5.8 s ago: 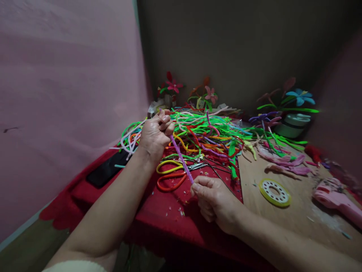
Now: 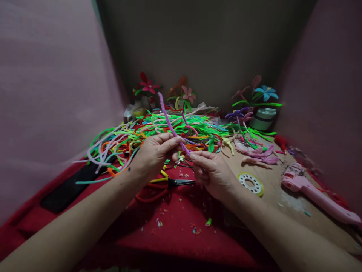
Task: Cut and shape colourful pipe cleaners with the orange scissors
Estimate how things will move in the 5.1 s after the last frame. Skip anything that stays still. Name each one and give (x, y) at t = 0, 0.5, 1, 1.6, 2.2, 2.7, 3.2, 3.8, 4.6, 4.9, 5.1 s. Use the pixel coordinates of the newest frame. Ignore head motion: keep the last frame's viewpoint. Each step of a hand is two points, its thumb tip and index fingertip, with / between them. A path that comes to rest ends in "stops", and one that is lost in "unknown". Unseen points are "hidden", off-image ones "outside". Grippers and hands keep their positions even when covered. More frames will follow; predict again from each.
orange and yellow scissors: (166, 184) (166, 184) (166, 184) (166, 184) (166, 184) (163, 183) (172, 161) (174, 161) (167, 174) (163, 181) (163, 181)
purple pipe cleaner: (182, 145) (189, 151) (186, 153) (179, 154) (181, 147) (193, 147) (193, 146) (191, 146) (198, 145) (185, 147) (177, 143)
left hand: (184, 139)/(184, 147) (192, 151)/(193, 154) (186, 145)/(184, 143) (167, 129)/(166, 130) (164, 135)/(165, 140) (157, 182)/(157, 181) (159, 168)/(171, 156) (158, 166)/(168, 154) unknown
right hand: (191, 156)/(191, 158) (189, 160)/(187, 162) (192, 163)/(185, 164) (186, 165)/(185, 166) (192, 158)/(190, 158) (197, 154)/(197, 154) (198, 154)/(196, 152) (195, 156)/(196, 154) (200, 149)/(201, 149) (192, 157)/(191, 156) (185, 163)/(181, 168)

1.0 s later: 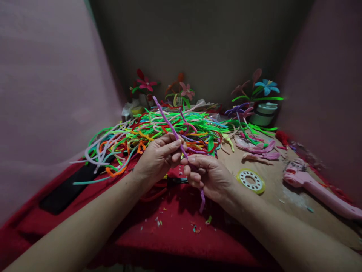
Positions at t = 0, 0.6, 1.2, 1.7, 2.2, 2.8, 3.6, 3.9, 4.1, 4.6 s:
orange and yellow scissors: (169, 181) (169, 181) (169, 181) (161, 182) (170, 160) (171, 159) (164, 173) (160, 180) stops
purple pipe cleaner: (184, 151) (177, 152) (179, 144) (191, 145) (191, 144) (189, 144) (196, 143) (183, 145) (175, 141) (175, 173)
left hand: (183, 143)/(182, 141) (163, 126)/(162, 127) (161, 133)/(162, 138) (156, 181)/(156, 180) (157, 166)/(169, 154) (156, 165)/(167, 153) unknown
right hand: (190, 161)/(183, 162) (184, 163)/(183, 164) (190, 156)/(188, 156) (195, 152)/(195, 151) (196, 151)/(194, 150) (193, 154)/(194, 151) (198, 146)/(199, 146) (190, 154)/(189, 154) (182, 161)/(179, 166) (180, 164)/(167, 170)

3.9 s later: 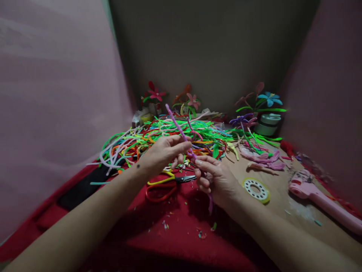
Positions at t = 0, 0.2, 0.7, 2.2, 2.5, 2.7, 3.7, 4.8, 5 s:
orange and yellow scissors: (171, 182) (171, 182) (171, 182) (165, 169) (175, 166) (175, 166) (167, 174) (181, 181) (181, 181)
purple pipe cleaner: (191, 151) (183, 147) (183, 177) (220, 194) (218, 197) (220, 200) (220, 196) (223, 204) (220, 201)
left hand: (190, 144)/(191, 147) (181, 129)/(183, 133) (178, 137)/(180, 137) (159, 173)/(167, 164) (160, 169)/(174, 157) (161, 169)/(174, 156) (160, 178)/(171, 168) (184, 137)/(186, 142) (185, 139)/(187, 144)
right hand: (197, 160)/(196, 160) (190, 166)/(186, 171) (189, 169)/(176, 174) (203, 157)/(202, 159) (201, 160)/(199, 162) (200, 162)/(199, 164) (203, 158)/(202, 158) (194, 165)/(193, 168) (192, 168)/(191, 171)

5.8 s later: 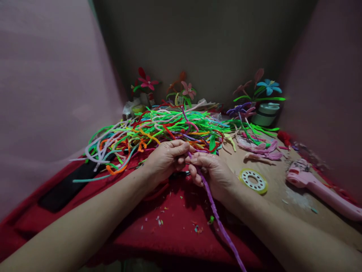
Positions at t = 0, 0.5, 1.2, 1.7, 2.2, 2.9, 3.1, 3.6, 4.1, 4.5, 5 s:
orange and yellow scissors: (175, 175) (175, 175) (175, 175) (175, 175) (175, 175) (175, 175) (166, 178) (158, 165) (169, 164) (170, 163) (169, 171)
left hand: (191, 145)/(192, 151) (191, 148)/(194, 153) (190, 145)/(193, 148) (192, 153)/(194, 153) (188, 152)/(188, 153) (184, 153)/(181, 160) (165, 178)/(162, 179) (150, 175)/(157, 161) (155, 167)/(168, 154) (154, 168)/(169, 152) unknown
right hand: (191, 161)/(187, 163) (190, 159)/(185, 162) (190, 160)/(185, 161) (190, 159)/(191, 163) (189, 160)/(192, 165) (192, 159)/(193, 161) (193, 158)/(194, 159) (199, 153)/(200, 155) (197, 156)/(196, 154) (194, 158)/(196, 157) (200, 153)/(200, 151)

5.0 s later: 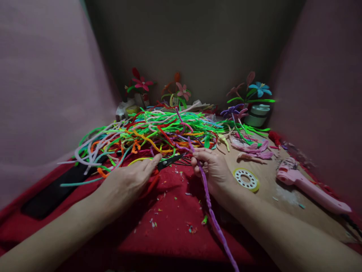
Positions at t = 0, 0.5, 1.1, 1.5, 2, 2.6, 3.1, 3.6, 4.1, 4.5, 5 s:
orange and yellow scissors: (163, 172) (162, 181) (159, 182) stops
purple pipe cleaner: (209, 204) (206, 197) (177, 167) (159, 157) (158, 159) (161, 153) (146, 158) (165, 181) (161, 165) stops
purple pipe cleaner: (187, 150) (187, 150) (187, 150) (187, 150) (187, 150) (187, 150) (187, 150) (182, 140) (177, 129) (219, 98) (178, 141)
right hand: (194, 154)/(194, 151) (190, 150)/(192, 151) (175, 166)/(174, 174) (171, 172)/(170, 179) (169, 174)/(170, 181) (174, 166)/(171, 175) (181, 156)/(179, 163) (186, 142)/(185, 144) (193, 120)/(191, 125) (235, 100)/(235, 103) (190, 144)/(192, 151)

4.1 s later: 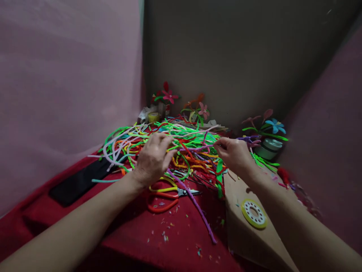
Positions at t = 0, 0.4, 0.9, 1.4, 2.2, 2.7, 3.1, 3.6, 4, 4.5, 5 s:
purple pipe cleaner: (199, 148) (245, 134) (202, 163) (192, 170) (199, 206) (190, 189) (188, 182) (190, 172) (184, 166) (189, 176) (222, 212)
left hand: (178, 153)/(179, 141) (186, 155)/(189, 154) (193, 144)/(194, 146) (175, 137)/(176, 136) (182, 148)/(183, 146) (186, 153)/(185, 152) (175, 142)/(178, 140) (185, 147)/(187, 145) (174, 139)/(176, 138) (179, 145)/(182, 144) (200, 166)/(199, 164)
right hand: (216, 146)/(213, 148) (261, 142)/(260, 143) (213, 169)/(213, 174) (200, 184)/(196, 193) (193, 181)/(183, 185) (188, 185)/(185, 190) (192, 190)/(189, 196) (197, 188)/(193, 192) (195, 191)/(188, 197) (200, 190)/(192, 195) (204, 182)/(197, 192)

